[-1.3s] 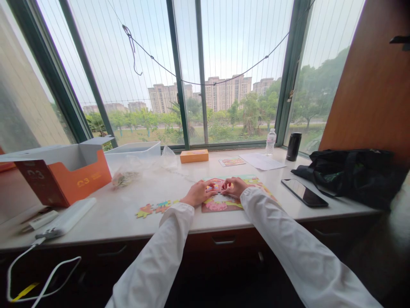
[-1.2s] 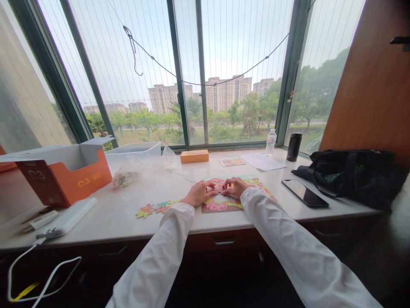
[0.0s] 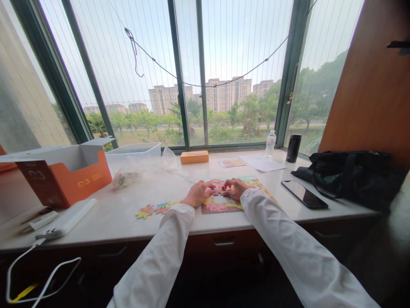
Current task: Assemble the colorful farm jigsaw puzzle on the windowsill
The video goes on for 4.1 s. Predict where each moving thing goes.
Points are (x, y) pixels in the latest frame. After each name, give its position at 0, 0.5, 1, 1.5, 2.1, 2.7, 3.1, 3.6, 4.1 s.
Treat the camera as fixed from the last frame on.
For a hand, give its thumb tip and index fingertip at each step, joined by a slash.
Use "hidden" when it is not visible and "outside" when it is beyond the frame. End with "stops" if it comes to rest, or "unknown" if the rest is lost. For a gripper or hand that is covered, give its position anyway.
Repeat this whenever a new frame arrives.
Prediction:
green and brown puzzle piece: (145, 211) (145, 211) (145, 211) (145, 211) (145, 216) (148, 207) (203, 192) (219, 198) (220, 199)
left hand: (214, 192)/(215, 188) (216, 193)/(216, 192) (216, 193)/(215, 191) (190, 191)/(192, 187) (138, 222)/(143, 209) (144, 210)/(146, 199) (198, 198)/(201, 186) (214, 200)/(218, 192) (215, 200)/(219, 196)
right hand: (222, 194)/(224, 190) (221, 193)/(224, 190) (222, 194)/(223, 190) (211, 196)/(211, 193) (151, 220)/(153, 211) (155, 211)/(156, 203) (208, 198)/(209, 190) (224, 201)/(224, 196) (223, 201)/(224, 197)

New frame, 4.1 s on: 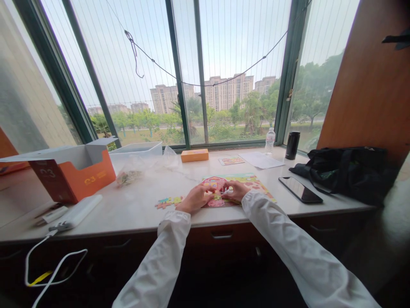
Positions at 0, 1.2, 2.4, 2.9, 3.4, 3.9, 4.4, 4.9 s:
blue puzzle piece: (163, 204) (163, 204) (163, 205) (185, 197) (234, 186) (230, 191) (229, 190) hidden
left hand: (212, 196)/(217, 192) (214, 196)/(217, 191) (158, 211)/(159, 198) (181, 204)/(182, 191) (232, 192)/(231, 185) (229, 197)/(227, 193) (225, 193)/(227, 193) (190, 198)/(188, 189)
right hand: (221, 197)/(222, 193) (223, 195)/(221, 193) (167, 209)/(169, 201) (191, 201)/(192, 192) (238, 191)/(242, 186) (234, 195)/(235, 191) (234, 195)/(235, 191) (212, 197)/(213, 194)

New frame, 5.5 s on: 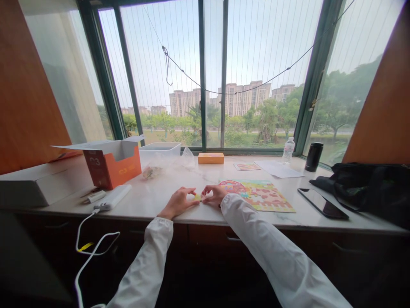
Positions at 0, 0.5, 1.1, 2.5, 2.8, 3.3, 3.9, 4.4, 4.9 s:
colorful farm jigsaw puzzle board: (254, 194) (254, 194) (254, 194) (253, 194) (253, 194) (252, 194) (240, 194) (228, 194) (219, 192)
yellow-green puzzle piece: (198, 198) (245, 189) (257, 196) hidden hidden hidden hidden hidden hidden
left hand: (199, 202)/(198, 190) (245, 196)/(245, 186) (256, 198)/(256, 198) (221, 201)/(223, 198) (225, 207)/(225, 206) (225, 209)/(226, 207) (212, 208)/(212, 209) (199, 207)/(198, 209) (192, 206)/(190, 207)
right hand: (203, 204)/(204, 196) (249, 195)/(252, 190) (261, 198)/(265, 196) (292, 204)/(291, 203) (292, 207)/(291, 207) (291, 207)/(290, 207) (277, 208)/(275, 208) (262, 208)/(261, 208) (249, 206)/(249, 206)

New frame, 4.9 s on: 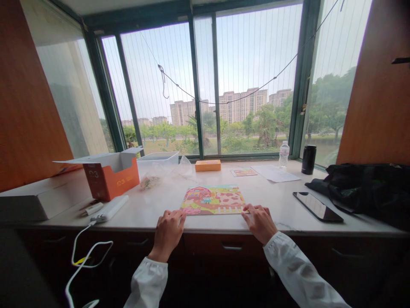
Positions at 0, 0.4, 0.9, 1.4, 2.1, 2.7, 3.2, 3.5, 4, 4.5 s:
colorful farm jigsaw puzzle board: (213, 199) (207, 197) (201, 193) (201, 191) (213, 188) stops
left hand: (185, 215)/(185, 216) (179, 211)/(179, 215) (173, 208)/(174, 208) (172, 204)/(176, 204) (184, 200)/(190, 200) (183, 186)/(187, 185) (190, 180)/(192, 179) (193, 182)/(194, 182) stops
right hand: (243, 213)/(243, 212) (234, 208)/(235, 207) (226, 205)/(226, 203) (224, 200)/(225, 199) (237, 194)/(238, 195) (241, 186)/(242, 187) (240, 177)/(241, 178) (232, 181)/(233, 181) stops

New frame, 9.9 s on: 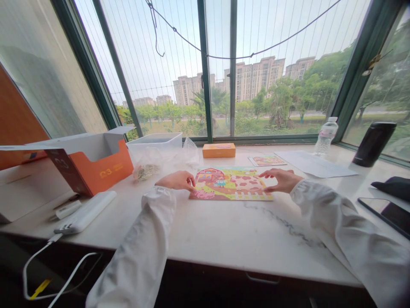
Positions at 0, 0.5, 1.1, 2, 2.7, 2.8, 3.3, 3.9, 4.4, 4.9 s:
left hand: (196, 193)/(194, 187) (197, 197)/(192, 192) (207, 195)/(199, 192) (221, 196)/(212, 191) (197, 193)/(191, 188) (197, 193)/(192, 188) (198, 185)/(193, 182) (192, 178)/(200, 175) unknown
right hand: (263, 190)/(259, 177) (263, 197)/(256, 178) (250, 196)/(246, 181) (239, 196)/(236, 197) (266, 194)/(261, 180) (264, 193)/(259, 181) (261, 184)/(262, 178) (258, 176)/(255, 180) unknown

